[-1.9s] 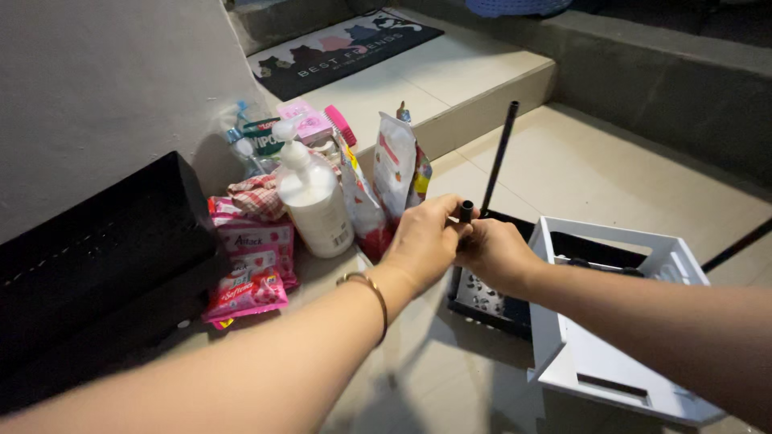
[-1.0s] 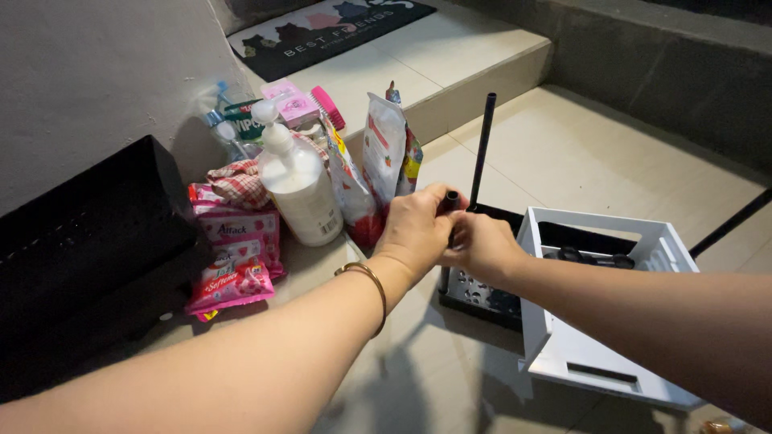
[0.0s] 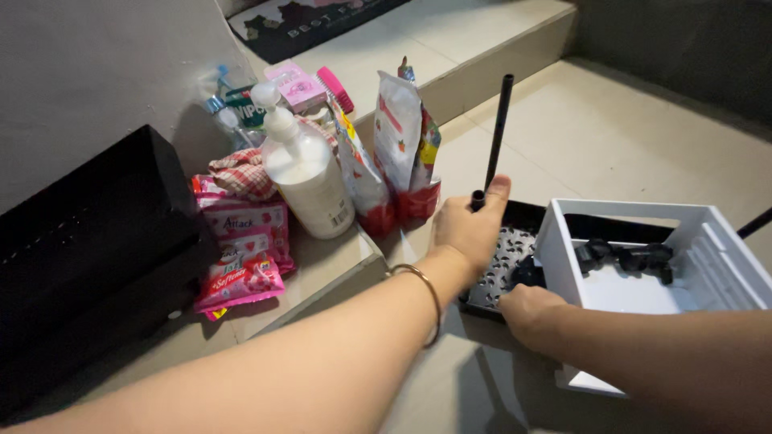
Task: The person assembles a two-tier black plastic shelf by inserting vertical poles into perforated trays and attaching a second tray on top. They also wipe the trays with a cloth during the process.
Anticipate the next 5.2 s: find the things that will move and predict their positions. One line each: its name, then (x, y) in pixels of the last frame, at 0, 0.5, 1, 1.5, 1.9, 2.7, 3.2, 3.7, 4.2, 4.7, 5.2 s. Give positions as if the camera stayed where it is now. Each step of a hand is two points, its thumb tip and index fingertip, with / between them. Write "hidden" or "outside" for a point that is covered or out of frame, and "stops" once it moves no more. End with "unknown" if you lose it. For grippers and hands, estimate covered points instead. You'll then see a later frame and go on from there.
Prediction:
black pole: (476, 205) (450, 86) (393, 240) (415, 235) (451, 135) (462, 153) (450, 154) (460, 179) (448, 173) (459, 182) (449, 169)
black pole: (498, 135) (498, 135) (498, 135) (461, 199) (458, 197) (456, 215) (452, 219) (461, 141) (459, 138) (464, 191) (457, 269)
black perforated tray: (513, 263) (524, 264) (506, 324) stops
left hand: (509, 178)/(492, 224) (450, 59)/(488, 114) (426, 143)/(415, 155) (477, 157)/(453, 147) (462, 156)/(451, 145) (463, 167)/(457, 152) (464, 166)/(453, 154) (466, 181)/(453, 164) (474, 177)/(451, 164) (463, 187)/(458, 173) (469, 188)/(462, 181)
right hand: (518, 323)/(516, 321) (515, 337)/(508, 334) (509, 202)/(513, 191) (459, 184)/(454, 175) (437, 187)/(441, 171) (444, 217)/(448, 198) (439, 199)/(443, 196) (445, 211)/(447, 203) (435, 227)/(456, 214) (446, 221)/(451, 216) (448, 323)/(463, 295)

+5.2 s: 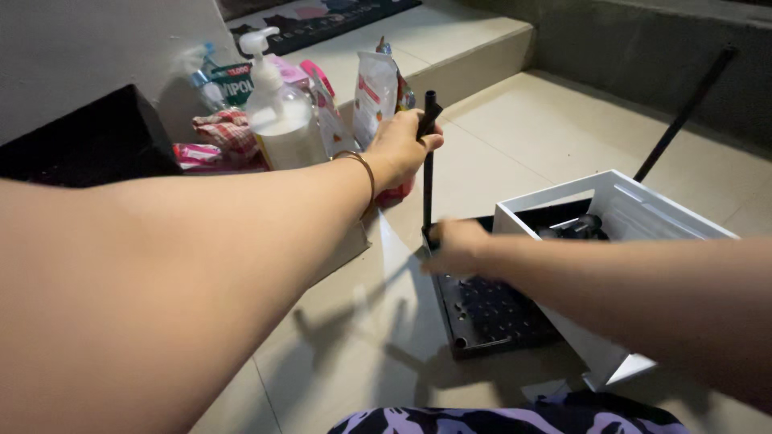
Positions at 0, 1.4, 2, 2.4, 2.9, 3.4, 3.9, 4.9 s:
black pole: (425, 123) (430, 122) (421, 113) (374, 217) (388, 55) (366, 216) (480, 304) (201, 291)
black pole: (428, 166) (429, 164) (419, 158) (422, 168) (407, 137) (371, 210) (483, 304) (204, 283)
black perforated tray: (507, 301) (493, 264) (488, 264) (482, 260) (481, 263) (484, 264) (521, 283) (521, 283)
white plastic basket: (609, 247) (609, 247) (609, 247) (609, 247) (609, 247) (609, 247) (596, 252) (337, 216)
left hand: (442, 139)/(436, 135) (442, 132)/(439, 130) (435, 120)/(409, 115) (439, 136)/(435, 135) (417, 57)/(419, 70) (434, 104)/(403, 103) (524, 218)/(516, 232) (258, 190)/(244, 189)
right hand: (425, 272)/(439, 251) (441, 322)/(431, 257) (444, 324)/(427, 260) (446, 325)/(427, 260) (446, 326)/(428, 265) (433, 319)/(428, 273) (671, 249)/(730, 219) (449, 204)/(471, 193)

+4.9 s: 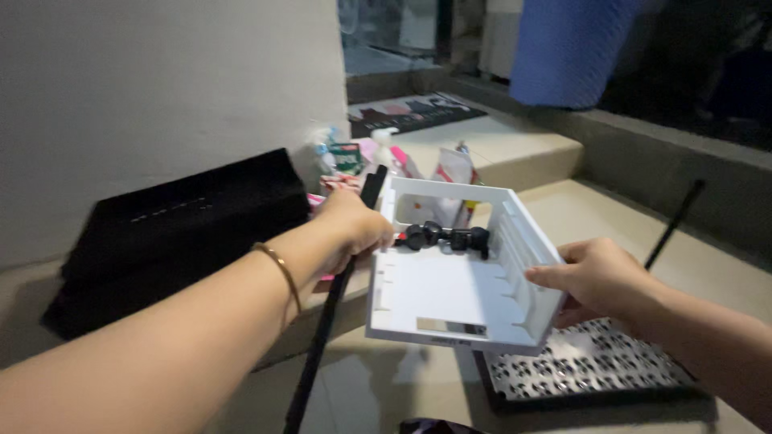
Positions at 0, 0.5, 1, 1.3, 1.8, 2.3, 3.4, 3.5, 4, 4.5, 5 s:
black pole: (332, 307) (300, 317) (439, 276) (474, 261) (482, 282) (445, 282) (420, 358) (405, 354) (506, 330) (590, 361) (586, 377)
black pole: (335, 301) (303, 311) (442, 271) (475, 255) (483, 277) (446, 277) (420, 354) (406, 349) (508, 328) (593, 358) (589, 375)
black pole: (753, 366) (753, 366) (753, 366) (753, 366) (753, 366) (753, 366) (753, 366) (753, 366) (710, 338) (722, 344) (723, 341)
black perforated tray: (585, 368) (585, 368) (585, 368) (585, 368) (585, 368) (585, 368) (576, 330) (585, 338) (547, 328) (553, 322) (534, 331)
white plastic basket: (456, 265) (415, 273) (552, 249) (579, 245) (583, 253) (537, 247) (532, 241) stops
left hand: (388, 241)/(379, 237) (345, 252)/(332, 255) (486, 222)/(476, 219) (536, 212)/(525, 211) (541, 231)/(524, 236) (490, 234)/(485, 237) (525, 385)/(510, 365) (492, 366)/(490, 363) (496, 351)/(487, 342) (585, 384)/(573, 372) (578, 393)/(567, 385)
right hand: (533, 276)/(546, 273) (483, 269)/(499, 264) (622, 249)/(639, 249) (650, 247)/(669, 258) (650, 259)/(669, 269) (581, 238)/(604, 250) (699, 375)/(711, 384) (746, 359)/outside (678, 343)/(682, 352) (709, 294)/(694, 321) (687, 304)/(701, 333)

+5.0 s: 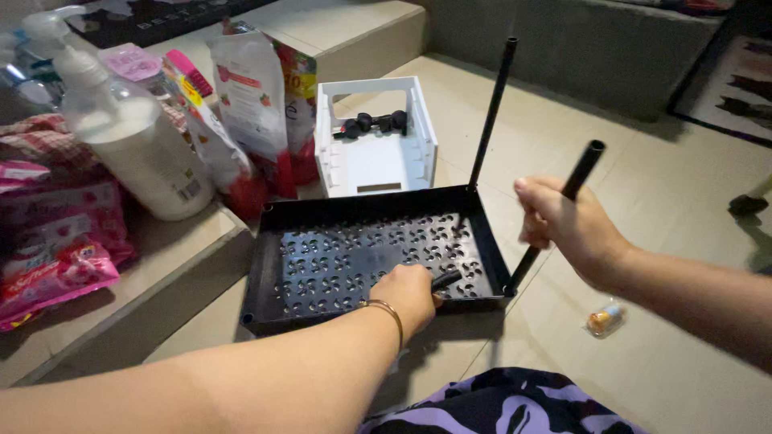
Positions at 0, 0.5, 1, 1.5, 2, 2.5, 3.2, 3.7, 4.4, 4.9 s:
black pole: (443, 281) (440, 278) (437, 277) (437, 278) (439, 276) (433, 274) (392, 281) (353, 259) (413, 211) (435, 266)
black pole: (445, 278) (442, 276) (439, 274) (440, 276) (441, 273) (436, 271) (394, 275) (355, 254) (412, 205) (434, 261)
black pole: (492, 113) (492, 113) (492, 113) (492, 113) (492, 113) (492, 113) (492, 113) (492, 113) (515, 157) (533, 158)
black pole: (554, 219) (559, 216) (553, 213) (548, 213) (560, 214) (558, 208) (462, 181) (370, 208) (428, 195) (449, 258)
black perforated tray: (374, 259) (377, 256) (375, 259) (376, 263) (375, 258) (372, 259) (388, 258) (388, 258) (398, 303) (391, 295)
left hand: (436, 302)/(427, 295) (435, 296)/(428, 290) (433, 296)/(423, 286) (435, 299)/(422, 288) (432, 297)/(420, 289) (433, 297)/(418, 287) (440, 202)/(442, 215) (409, 182)/(404, 187) (405, 237)/(401, 231) (414, 296)/(410, 304)
right hand: (519, 182)/(534, 213) (540, 179)/(548, 214) (536, 185)/(528, 194) (515, 187)/(555, 218) (550, 177)/(541, 221) (531, 179)/(519, 195) (450, 147)/(429, 156) (467, 101)/(516, 99) (508, 118)/(498, 126) (523, 109)/(530, 130)

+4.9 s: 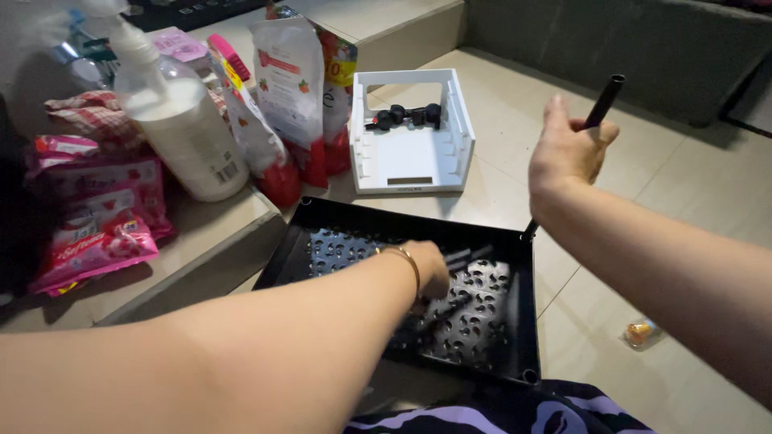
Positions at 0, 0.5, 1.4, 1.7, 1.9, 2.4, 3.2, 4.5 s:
black pole: (456, 263) (452, 291) (452, 299) (455, 299) (453, 298) (403, 275) (321, 153) (189, 126)
black pole: (456, 258) (454, 285) (454, 293) (456, 293) (454, 292) (403, 269) (330, 152) (186, 117)
black pole: (575, 157) (554, 128) (553, 119) (551, 121) (548, 112) (491, 164) (308, 145) (98, 118)
black pole: (473, 256) (473, 285) (470, 296) (472, 296) (472, 293) (409, 226) (326, 120) (190, 120)
black perforated tray: (410, 289) (413, 271) (413, 266) stops
left hand: (433, 292)/(428, 299) (438, 319)/(427, 316) (428, 318)/(426, 308) (428, 316)/(425, 306) (429, 315)/(427, 304) (443, 207)/(441, 214) outside/(326, 20) outside
right hand: (564, 104)/(569, 127) (541, 93)/(556, 102) (541, 136)/(545, 126) (533, 141)/(541, 136) (535, 139)/(531, 125) (476, 137)/(480, 120) (432, 188)/(403, 228) (341, 214)/(339, 198)

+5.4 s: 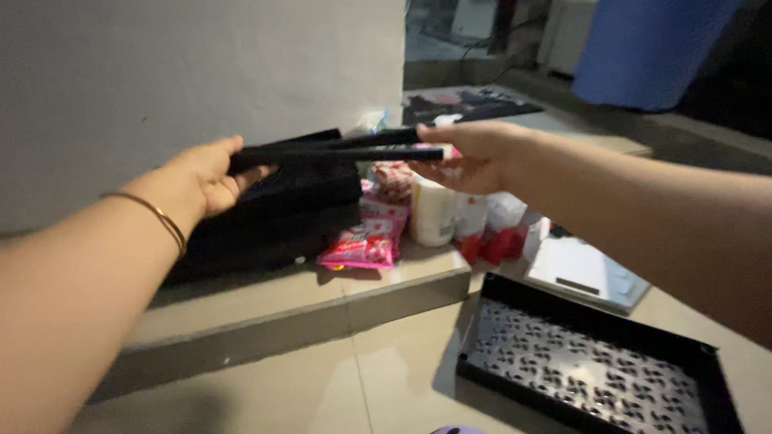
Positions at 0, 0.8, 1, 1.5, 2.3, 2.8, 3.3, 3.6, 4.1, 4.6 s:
black pole: (338, 153) (275, 168) (271, 175) hidden hidden hidden hidden hidden hidden hidden
black pole: (338, 148) (275, 165) (271, 172) hidden hidden hidden hidden hidden hidden hidden
black pole: (340, 145) (277, 162) (273, 169) hidden hidden hidden hidden hidden hidden hidden
black pole: (344, 154) (276, 169) (272, 176) hidden hidden hidden hidden hidden hidden hidden
black perforated tray: (591, 368) (591, 368) (591, 368) (591, 368) (591, 368) (591, 368) (561, 363) (616, 366) (643, 296) (627, 237)
red checkered cloth: (392, 181) (392, 181) (392, 181) (377, 181) (408, 82) (658, 316) (631, 378) (597, 338) (648, 277) (600, 233)
left hand: (239, 138)/(254, 150) (204, 161)/(201, 171) (206, 174)/(199, 183) (208, 188)/(194, 195) (412, 100)/(398, 83) (482, 291)/(477, 295) (458, 353)/(451, 361) (534, 301)/(553, 340) (523, 235)/(561, 277) (483, 187)/(514, 222)
right hand: (415, 126)/(415, 143) (335, 148)/(345, 143) (329, 160)/(339, 152) (379, 205)/(362, 190) (407, 92)/(399, 80) (658, 291)/(654, 290) (625, 348)/(632, 347) (604, 310)/(607, 296) (618, 315)/(609, 294) (609, 250)/(582, 247)

